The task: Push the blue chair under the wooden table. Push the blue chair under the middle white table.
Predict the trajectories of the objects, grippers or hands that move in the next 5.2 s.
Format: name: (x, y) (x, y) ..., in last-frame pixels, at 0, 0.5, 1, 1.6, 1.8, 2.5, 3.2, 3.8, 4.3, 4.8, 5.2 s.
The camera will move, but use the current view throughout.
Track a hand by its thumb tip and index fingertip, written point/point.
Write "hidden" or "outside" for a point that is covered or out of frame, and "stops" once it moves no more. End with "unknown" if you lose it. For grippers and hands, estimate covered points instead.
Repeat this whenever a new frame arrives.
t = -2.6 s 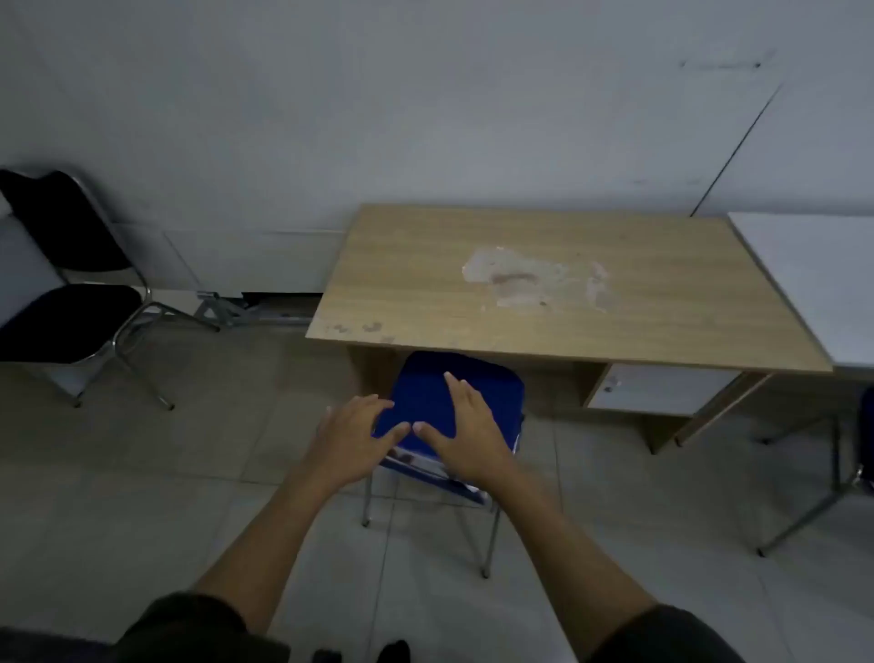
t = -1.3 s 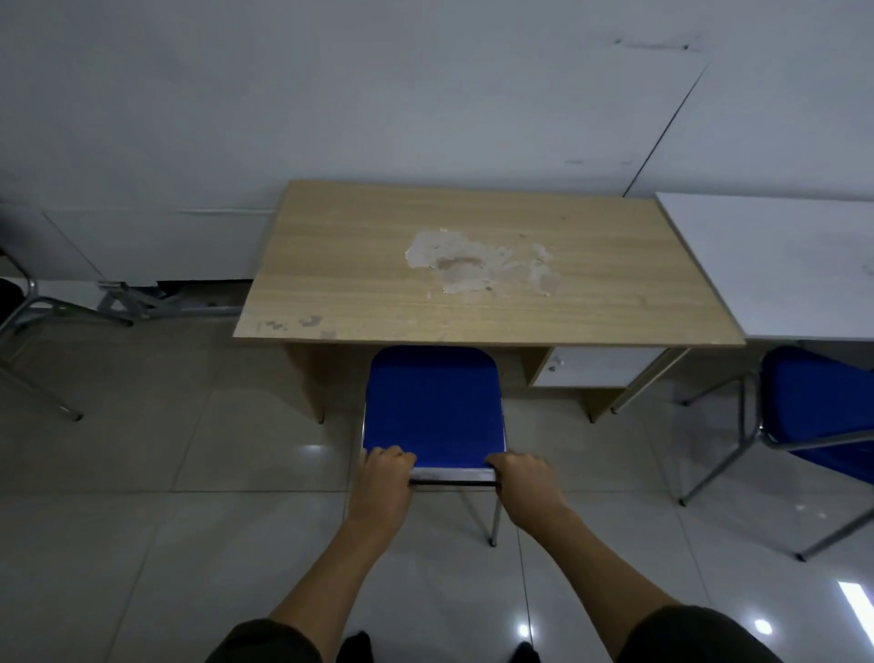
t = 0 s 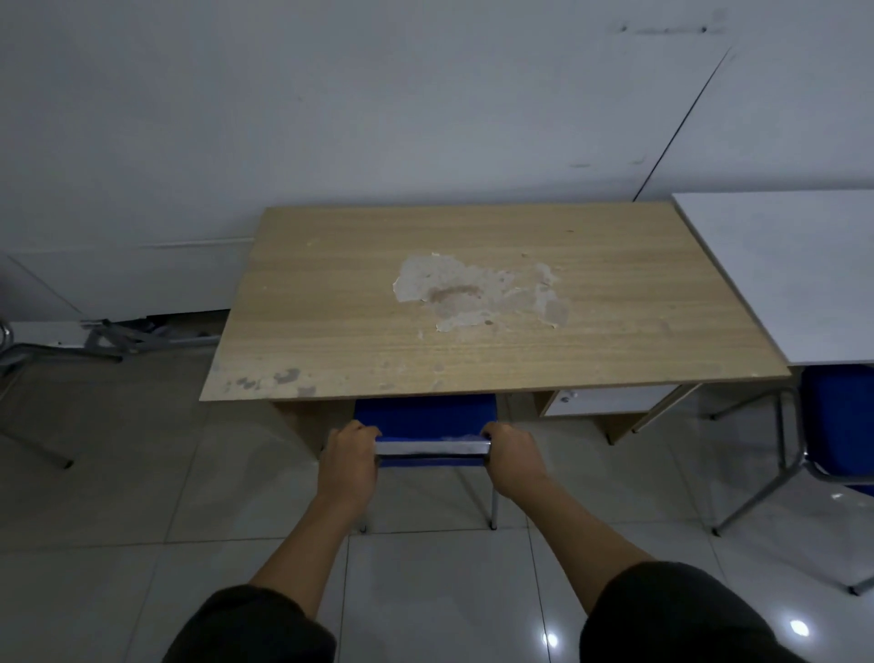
blue chair with chrome frame: (426, 437) (430, 423) (425, 428) (508, 416) stops
blue chair with chrome frame: (836, 431) (836, 431) (836, 431) (836, 431) (836, 431) outside outside outside outside outside outside
left hand: (357, 467)/(374, 457) (365, 428)/(374, 416) (470, 431)/(455, 414) outside outside outside outside outside outside outside outside
right hand: (494, 454)/(485, 446) (488, 417)/(481, 403) (500, 443)/(517, 393) outside outside outside outside outside outside outside outside

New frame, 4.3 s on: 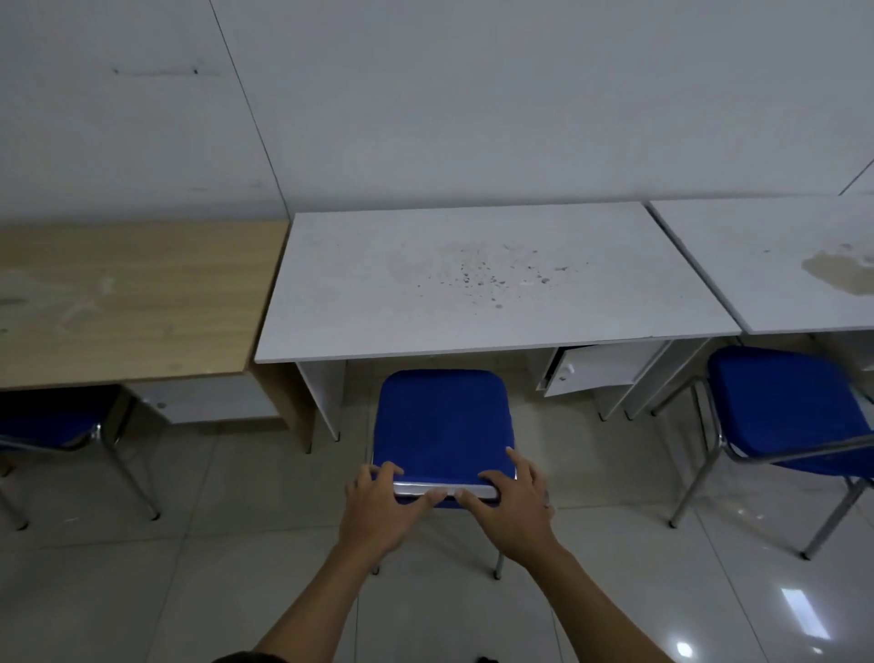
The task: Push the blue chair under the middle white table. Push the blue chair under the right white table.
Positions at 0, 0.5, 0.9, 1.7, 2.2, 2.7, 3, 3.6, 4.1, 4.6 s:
blue chair with chrome frame: (441, 446) (440, 429) (436, 413) (434, 405) (438, 398) (433, 389) stops
left hand: (443, 488)/(407, 476) (452, 445)/(418, 442) (446, 392)/(416, 395) (436, 347)/(410, 353) (440, 356)/(418, 341) (594, 393)/(575, 376) (775, 427)/(757, 415) outside outside outside
right hand: (459, 491)/(475, 475) (469, 446)/(483, 434) (461, 395)/(475, 389) (452, 347)/(467, 348) (459, 358)/(475, 336) (589, 394)/(603, 368) (758, 431)/(775, 407) outside outside outside

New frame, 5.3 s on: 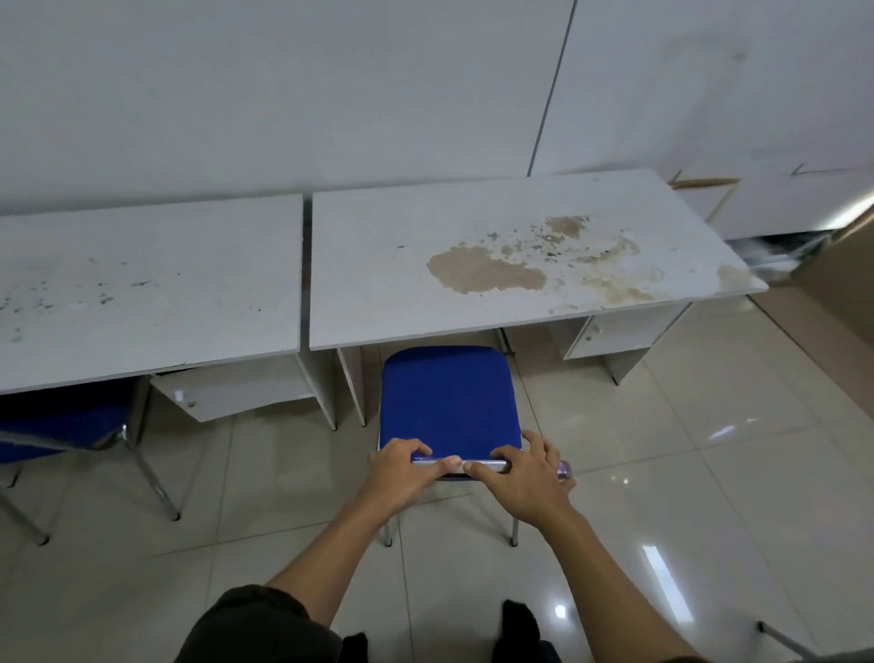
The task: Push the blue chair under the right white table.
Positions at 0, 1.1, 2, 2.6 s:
blue chair with chrome frame: (449, 421) (498, 376) (484, 326) (482, 332)
left hand: (459, 455)/(434, 456) (507, 408)/(471, 403) (484, 319)/(455, 327) (483, 319)/(460, 328)
right hand: (469, 461)/(491, 456) (526, 403)/(537, 399) (498, 318)/(509, 321) (496, 312)/(511, 318)

